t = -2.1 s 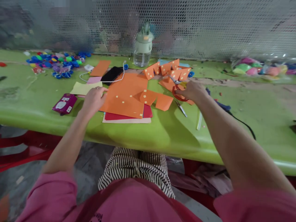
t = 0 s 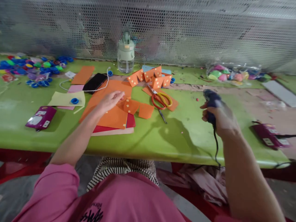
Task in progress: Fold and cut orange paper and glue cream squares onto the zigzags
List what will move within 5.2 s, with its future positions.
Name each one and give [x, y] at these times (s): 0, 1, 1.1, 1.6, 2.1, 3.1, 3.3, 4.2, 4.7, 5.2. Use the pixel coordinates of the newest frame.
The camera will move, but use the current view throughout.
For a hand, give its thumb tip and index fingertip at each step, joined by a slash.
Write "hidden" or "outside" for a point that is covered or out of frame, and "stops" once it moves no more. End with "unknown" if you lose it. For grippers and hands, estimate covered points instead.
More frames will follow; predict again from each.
blue hot glue gun: [212, 104] [170, 119] [169, 119] [169, 120] [167, 120] [167, 120] [166, 120] [177, 107] stops
orange zigzag paper strip: [138, 109] [145, 112] [145, 113] [145, 113] [146, 114] [146, 115] [146, 115] [143, 111] stops
left hand: [123, 94]/[124, 98] [146, 106]/[146, 107] [147, 106]/[146, 107] [148, 106]/[147, 109] [149, 107]/[147, 110] [149, 107]/[148, 111] [149, 107]/[148, 110] [138, 93]/[141, 95] [105, 84]/[112, 84] unknown
right hand: [207, 108]/[199, 106] [166, 122]/[162, 129] [165, 122]/[161, 129] [164, 123]/[163, 132] [162, 123]/[164, 134] [161, 124]/[164, 134] [161, 124]/[164, 134] [171, 115]/[178, 110] [164, 105]/[167, 105] [116, 102]/[115, 101]

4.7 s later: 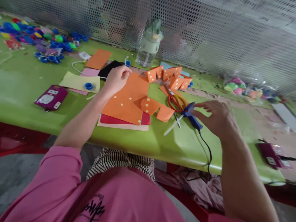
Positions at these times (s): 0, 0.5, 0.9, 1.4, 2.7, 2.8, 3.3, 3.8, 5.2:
orange zigzag paper strip: [157, 109] [157, 109] [157, 109] [157, 109] [158, 114] [158, 115] [157, 116] [158, 115] [154, 108]
small cream paper square: [130, 99] [130, 99] [131, 96] [131, 96] [174, 114] [173, 113] [172, 116] [174, 117] [169, 114]
right hand: [186, 109]/[187, 109] [132, 95]/[130, 95] [132, 97]/[132, 98] [132, 97]/[132, 96] [172, 114]/[180, 113] [171, 114]/[180, 113] [171, 115]/[179, 115] [173, 115]/[180, 116] [189, 121]/[193, 111]

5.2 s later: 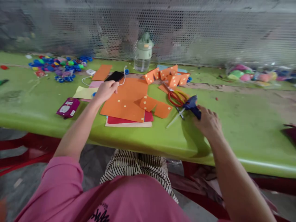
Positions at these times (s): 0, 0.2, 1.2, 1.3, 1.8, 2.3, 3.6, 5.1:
blue hot glue gun: [192, 105] [191, 108] [180, 129] [178, 129] [179, 127] [177, 126] [177, 126] hidden
left hand: [117, 85]/[117, 91] [121, 94]/[122, 93] [165, 108]/[162, 107] [164, 108]/[162, 107] stops

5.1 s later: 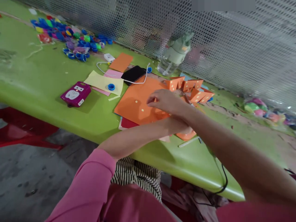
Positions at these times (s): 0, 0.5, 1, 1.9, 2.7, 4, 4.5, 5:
orange zigzag paper strip: hidden hidden [181, 128] [178, 129] [177, 129] [187, 123] [188, 124] [198, 123]
small cream paper square: [142, 110] [142, 110] [162, 97] [190, 137] [186, 133] hidden hidden hidden
right hand: [150, 103]/[149, 105] [144, 110]/[142, 110] [162, 100]/[165, 98] [188, 136]/[192, 136] [185, 133]/[196, 137] [195, 131]/[203, 129] [197, 126]/[205, 123] [203, 124]/[210, 125]

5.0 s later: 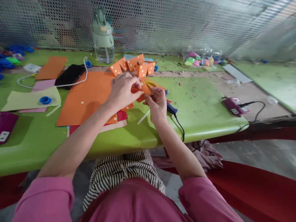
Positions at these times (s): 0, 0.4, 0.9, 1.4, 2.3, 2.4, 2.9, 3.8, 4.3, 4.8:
orange zigzag paper strip: [141, 94] [141, 94] [142, 93] [140, 94] [140, 95] [140, 95] [139, 94] [130, 98] [131, 102] [131, 102]
left hand: [138, 91]/[138, 88] [137, 91]/[138, 91] [137, 92]/[137, 92] [136, 92]/[137, 92] [136, 94]/[135, 95] [136, 94]/[135, 95] [136, 94]/[136, 94] [128, 82]/[125, 86] [69, 91]/[72, 93] [82, 101]/[82, 102]
right hand: [144, 93]/[151, 91] [143, 93]/[150, 92] [142, 93]/[150, 92] [142, 94]/[149, 93] [140, 98]/[147, 94] [141, 98]/[147, 94] [141, 97]/[148, 94] [141, 96]/[148, 94] [149, 103]/[149, 102] [150, 103]/[149, 103]

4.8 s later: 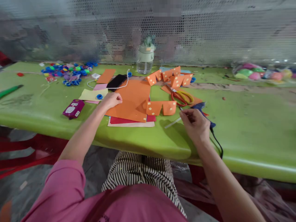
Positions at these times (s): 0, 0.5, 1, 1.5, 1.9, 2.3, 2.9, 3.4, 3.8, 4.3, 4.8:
blue hot glue gun: [202, 111] [198, 114] [195, 121] [188, 122] [185, 122] [185, 122] [185, 122] [199, 110] [208, 115] stops
small cream paper square: [121, 102] [154, 100] [169, 107] [168, 106] [168, 107] [168, 108] [169, 108] [169, 108] [169, 107] [171, 105] hidden
left hand: [120, 102]/[120, 103] [152, 101]/[151, 100] [165, 107]/[166, 106] [164, 107]/[166, 106] [165, 108]/[166, 107] [165, 108]/[166, 107] [165, 108]/[166, 107] [166, 108]/[167, 108] [167, 107]/[167, 107] [167, 106]/[168, 105] [166, 103]/[169, 97]
right hand: [181, 113]/[180, 113] [199, 121]/[201, 112] [190, 125]/[187, 126] [184, 126]/[181, 134] [182, 128]/[181, 136] [181, 127]/[182, 136] [180, 128]/[182, 137] [195, 117]/[201, 108] [178, 111]/[176, 111] [171, 108]/[170, 108] [176, 111]/[176, 114]

